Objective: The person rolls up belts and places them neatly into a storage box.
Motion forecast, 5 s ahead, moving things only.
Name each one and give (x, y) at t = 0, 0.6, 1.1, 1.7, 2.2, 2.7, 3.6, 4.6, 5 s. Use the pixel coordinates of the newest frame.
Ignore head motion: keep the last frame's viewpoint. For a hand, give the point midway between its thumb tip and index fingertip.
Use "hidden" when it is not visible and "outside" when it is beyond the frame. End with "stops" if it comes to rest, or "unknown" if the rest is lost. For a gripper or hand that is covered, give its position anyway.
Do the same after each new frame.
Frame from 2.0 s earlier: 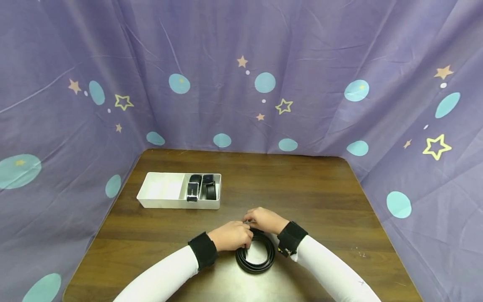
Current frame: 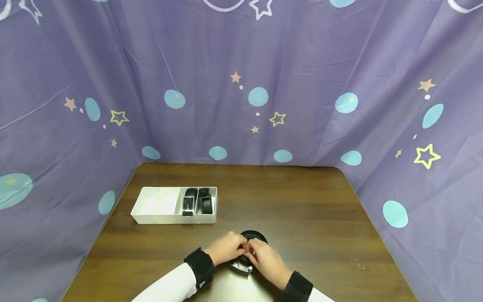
left hand: (250, 254) (251, 255) (252, 277) (251, 264) (249, 275) (235, 274) (250, 259) (247, 240) (261, 239)
right hand: (250, 258) (253, 253) (253, 254) (254, 254) (255, 251) (263, 246) (262, 246) (268, 229) (269, 231)

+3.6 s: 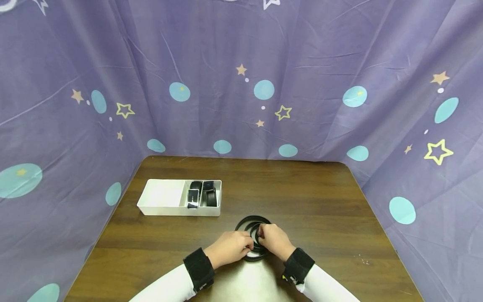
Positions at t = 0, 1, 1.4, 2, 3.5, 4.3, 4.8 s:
black leather belt: (254, 237) (257, 240) (257, 242) (260, 244) (249, 245) (245, 241) (245, 240)
left hand: (253, 252) (251, 234) (265, 233) (259, 237) (255, 236) (245, 263) (245, 274)
right hand: (266, 240) (272, 223) (273, 225) (282, 233) (250, 263) (256, 251) (255, 255)

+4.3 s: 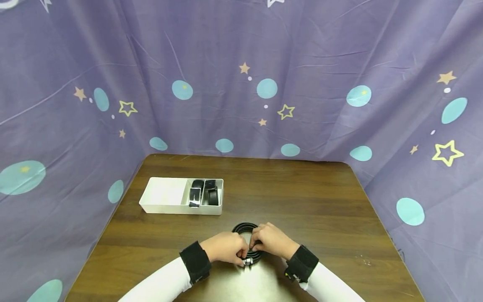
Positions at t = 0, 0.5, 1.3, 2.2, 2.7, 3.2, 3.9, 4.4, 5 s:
black leather belt: (247, 241) (246, 239) (255, 252) (246, 257) (248, 256) (249, 258) (253, 250) (258, 260) (243, 232)
left hand: (246, 263) (247, 273) (215, 243) (254, 240) (254, 241) (256, 246) (259, 268) (257, 272) (241, 241)
right hand: (257, 251) (256, 254) (268, 260) (257, 267) (259, 232) (258, 234) (256, 235) (279, 222) (281, 256)

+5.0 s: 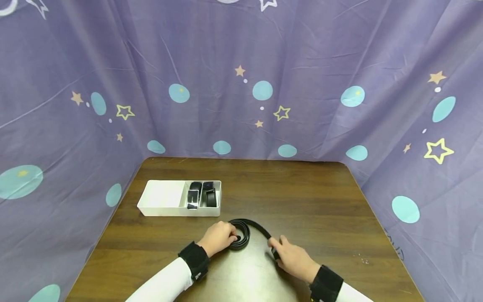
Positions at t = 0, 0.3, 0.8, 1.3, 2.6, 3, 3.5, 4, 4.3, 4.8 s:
black leather belt: (241, 233) (253, 237) (256, 239) (254, 240) (251, 246) (262, 232) (269, 247) (243, 270) (245, 268) (246, 264)
left hand: (239, 241) (251, 244) (252, 251) (250, 257) (252, 276) (246, 299) (204, 247) (245, 236) (260, 243) (250, 247)
right hand: (279, 256) (255, 282) (250, 263) (252, 261) (255, 251) (271, 229) (282, 249) (251, 281) (251, 276) (252, 271)

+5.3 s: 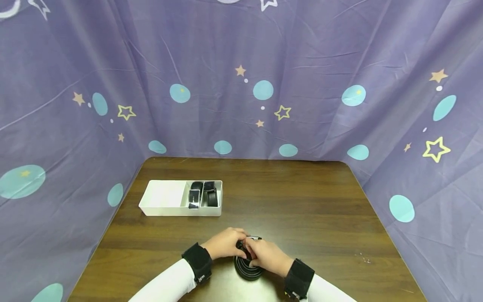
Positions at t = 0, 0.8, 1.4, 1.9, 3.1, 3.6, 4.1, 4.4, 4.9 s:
black leather belt: (248, 260) (251, 258) (252, 260) (241, 247) (251, 235) (250, 234) (249, 236) (248, 238) (248, 239)
left hand: (250, 255) (250, 257) (251, 265) (240, 252) (249, 236) (252, 237) (249, 248) stops
right hand: (254, 262) (256, 239) (256, 237) (285, 221) (246, 264) (249, 254) (250, 253) (253, 246) (253, 241)

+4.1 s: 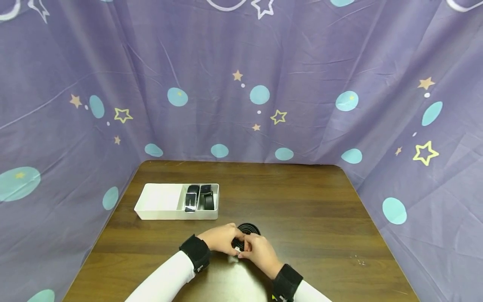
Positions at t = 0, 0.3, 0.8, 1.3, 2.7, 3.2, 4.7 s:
black leather belt: (246, 238) (245, 240) (244, 242) (244, 242) (247, 244) (247, 241) (250, 250)
left hand: (246, 251) (246, 252) (246, 251) (246, 251) (246, 253) (251, 270) (245, 241)
right hand: (247, 256) (250, 249) (250, 244) (250, 242) (252, 245) (254, 238) (257, 253)

